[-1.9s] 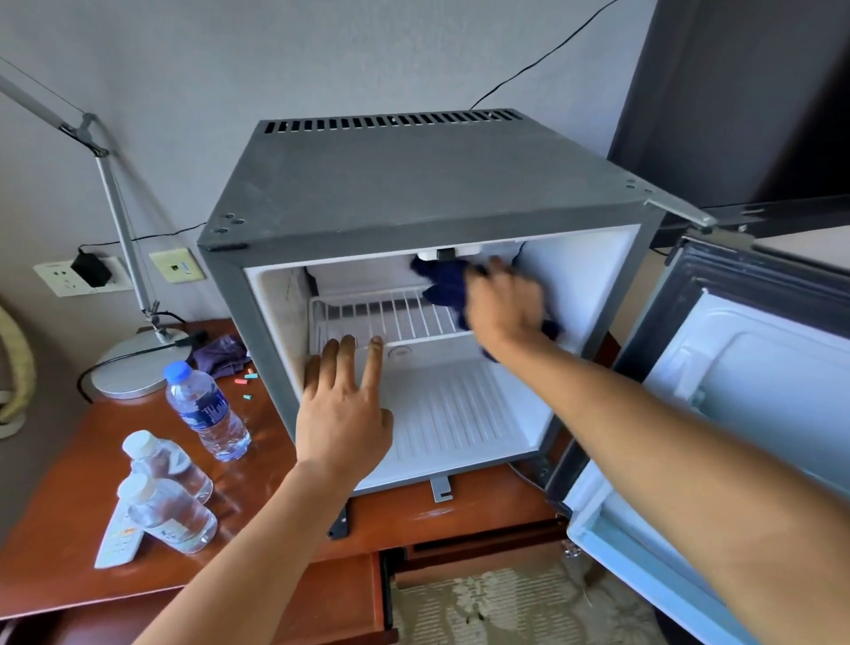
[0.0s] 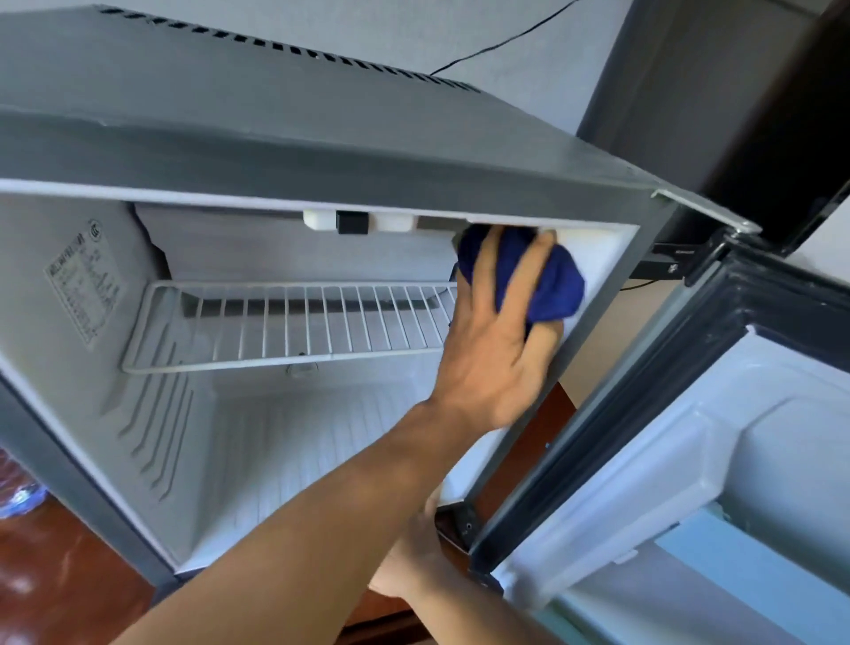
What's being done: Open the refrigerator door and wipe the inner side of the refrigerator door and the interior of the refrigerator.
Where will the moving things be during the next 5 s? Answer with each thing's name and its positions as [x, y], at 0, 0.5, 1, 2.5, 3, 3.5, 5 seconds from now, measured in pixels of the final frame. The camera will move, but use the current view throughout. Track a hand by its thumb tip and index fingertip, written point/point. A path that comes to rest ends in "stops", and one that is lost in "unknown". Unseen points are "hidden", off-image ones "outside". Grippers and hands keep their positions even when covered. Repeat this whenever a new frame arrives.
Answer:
dark blue cloth: hidden hidden hidden [412, 298] [166, 249] [43, 364] [355, 431]

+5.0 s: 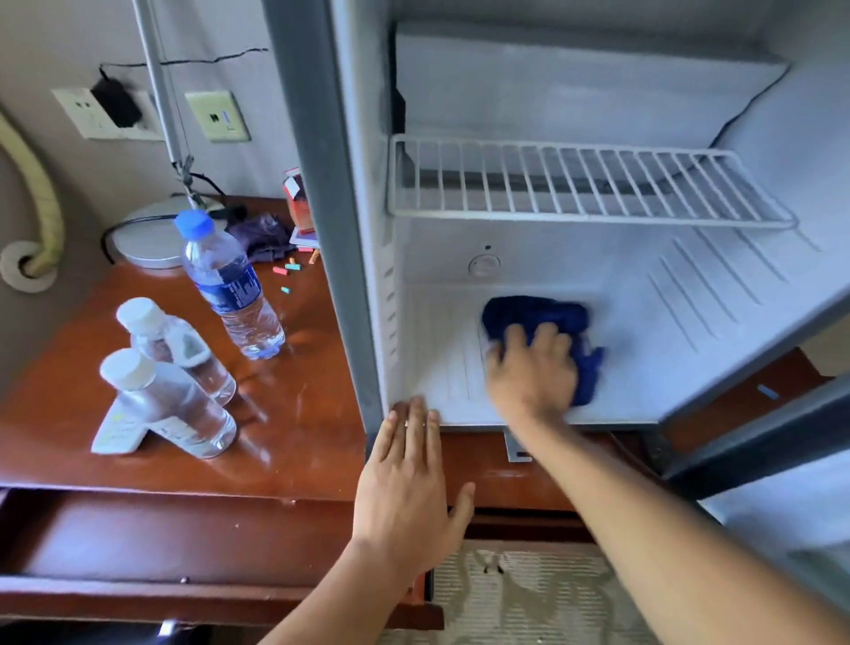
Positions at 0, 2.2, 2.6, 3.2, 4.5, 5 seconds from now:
dark blue cloth: [542, 332] hidden [803, 172] hidden [241, 8] outside
left hand: [464, 482]/[423, 415] outside/[54, 459] unknown

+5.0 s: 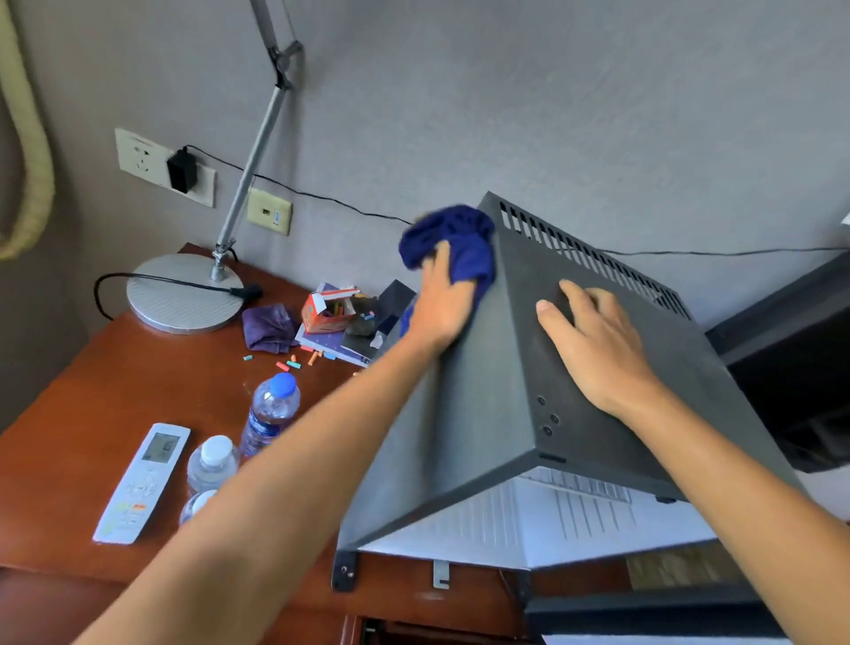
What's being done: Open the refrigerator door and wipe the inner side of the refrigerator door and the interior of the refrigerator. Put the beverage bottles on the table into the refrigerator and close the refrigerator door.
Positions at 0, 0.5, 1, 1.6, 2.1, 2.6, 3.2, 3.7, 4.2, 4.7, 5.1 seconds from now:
dark blue cloth: [449, 253] [379, 480] [329, 629] outside outside outside outside outside [614, 565] [578, 603] [603, 594]
mini fridge door: [664, 622] [664, 622] [664, 622] outside outside outside outside stops
left hand: [471, 268]/[445, 247] [402, 526]/[400, 495] outside outside outside unknown
right hand: [545, 302]/[562, 280] [547, 301]/[566, 284] [799, 565]/[792, 495] outside outside outside outside outside [742, 599]/[735, 580] [702, 597]/[687, 596] outside

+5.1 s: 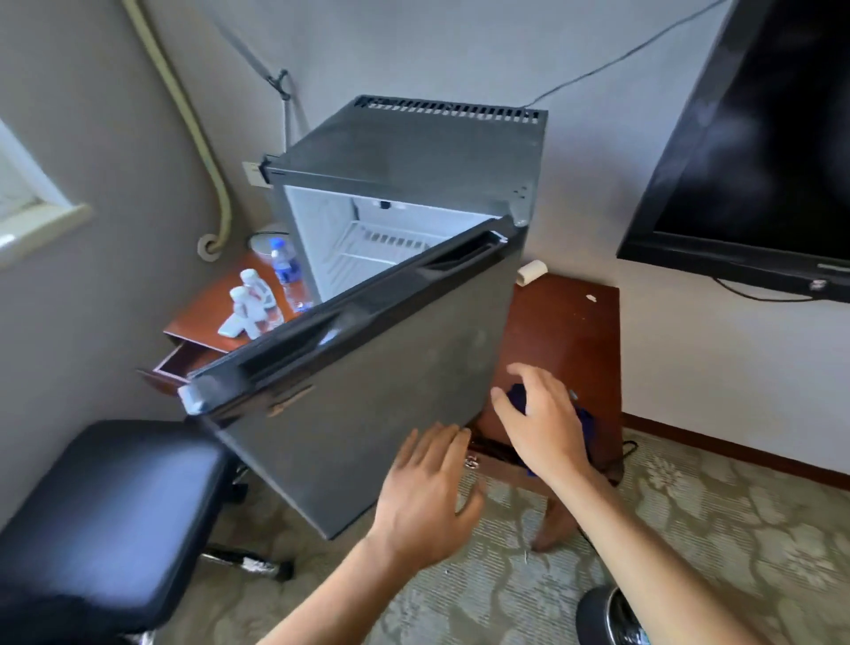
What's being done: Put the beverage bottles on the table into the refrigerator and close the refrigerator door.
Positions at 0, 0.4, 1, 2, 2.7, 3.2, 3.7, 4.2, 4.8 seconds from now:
mini fridge door: [372, 379] [346, 393] [428, 476] [591, 469] stops
clear bottle with white cap: [250, 313] [250, 313] [250, 313] [250, 313] [252, 312] [280, 335] [435, 454] [499, 508] [505, 477]
left hand: [481, 485]/[467, 434] outside/[271, 542] [100, 642]/[125, 513] [189, 413]/[172, 360] [166, 354]/[159, 314] [274, 353]/[285, 327] [422, 460]/[459, 439] [460, 466]/[509, 460] [404, 439]/[426, 405]
right hand: [498, 388]/[507, 369] [208, 426]/[243, 349] [282, 577]/[429, 492] [229, 394]/[261, 342] [245, 317]/[246, 299] [251, 336]/[258, 304] [406, 451]/[436, 423] [438, 574]/[458, 552] [398, 448]/[423, 419]

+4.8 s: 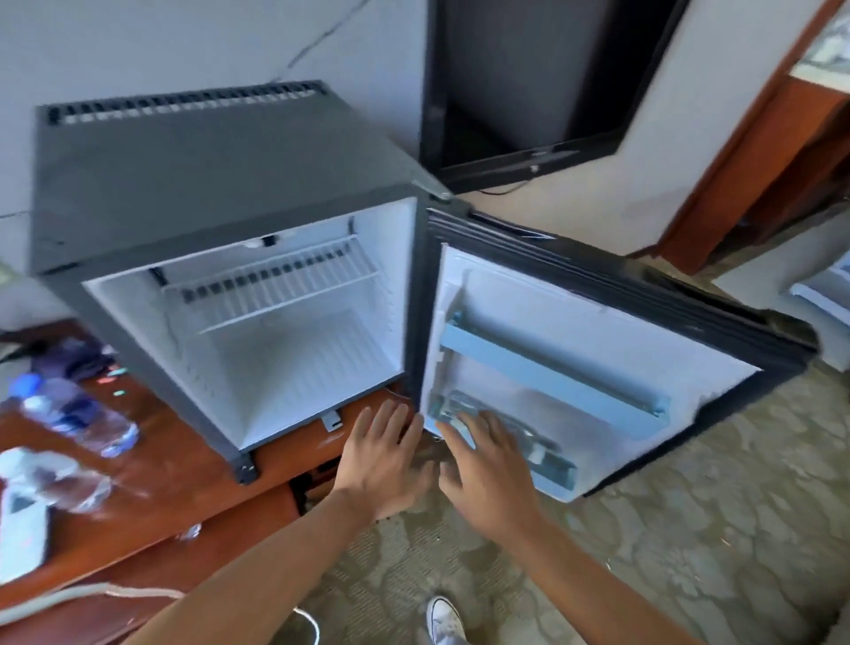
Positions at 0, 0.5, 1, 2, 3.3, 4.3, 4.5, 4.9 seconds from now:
clear bottle with white cap: [56, 481] [56, 481] [41, 484] [470, 380] [516, 318] stops
water bottle with blue cap and label: [77, 415] [77, 415] [77, 415] [77, 415] [77, 415] [72, 421] [54, 465] [207, 475]
left hand: [433, 461]/[416, 418] [120, 556]/[61, 515] outside [416, 426]/[429, 369] [359, 369]/[331, 338] outside [54, 542]/[1, 504] [228, 500]/[202, 468]
right hand: [448, 471]/[443, 429] [145, 512]/[126, 464] [26, 502]/[14, 476] [487, 493]/[492, 440] [387, 425]/[378, 391] [55, 409]/[34, 395] [50, 463]/[36, 455] [199, 489]/[192, 414]

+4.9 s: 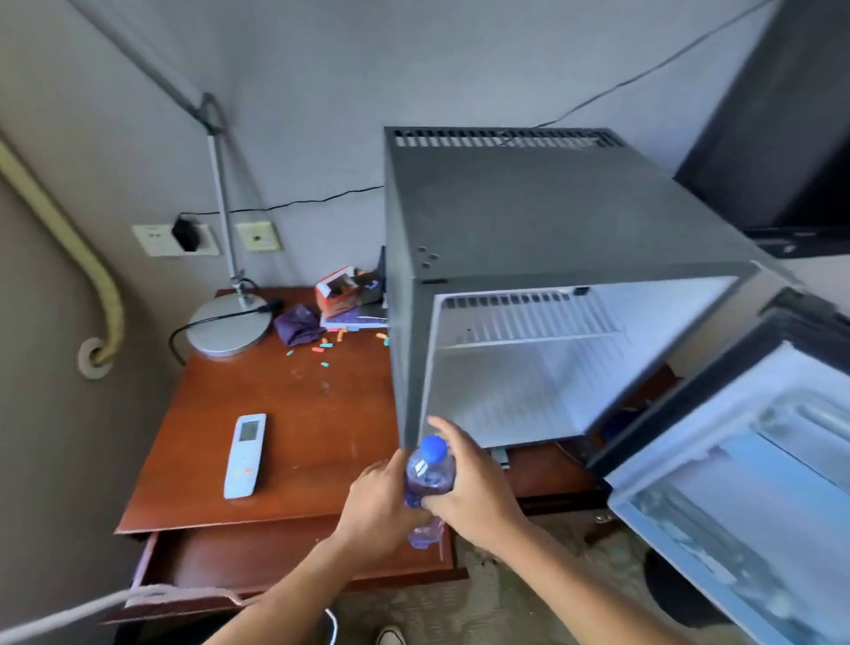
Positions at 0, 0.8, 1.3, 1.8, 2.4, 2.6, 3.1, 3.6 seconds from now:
mini fridge door: [750, 479] [750, 479] [750, 479] [750, 479] outside [839, 564] [656, 579] [595, 451]
water bottle with blue cap and label: [429, 489] [511, 391] [495, 368] [511, 375] [511, 375] [511, 375] [511, 375] hidden
left hand: [434, 519]/[416, 477] [510, 442]/[482, 383] [516, 460]/[499, 396] [618, 489]/[569, 409] outside/[647, 536] outside outside [606, 420]/[548, 320]
right hand: [424, 502]/[428, 425] [492, 414]/[509, 396] [477, 391]/[496, 377] [643, 467]/[648, 400] outside outside [818, 589]/[762, 419] [651, 392]/[644, 299]

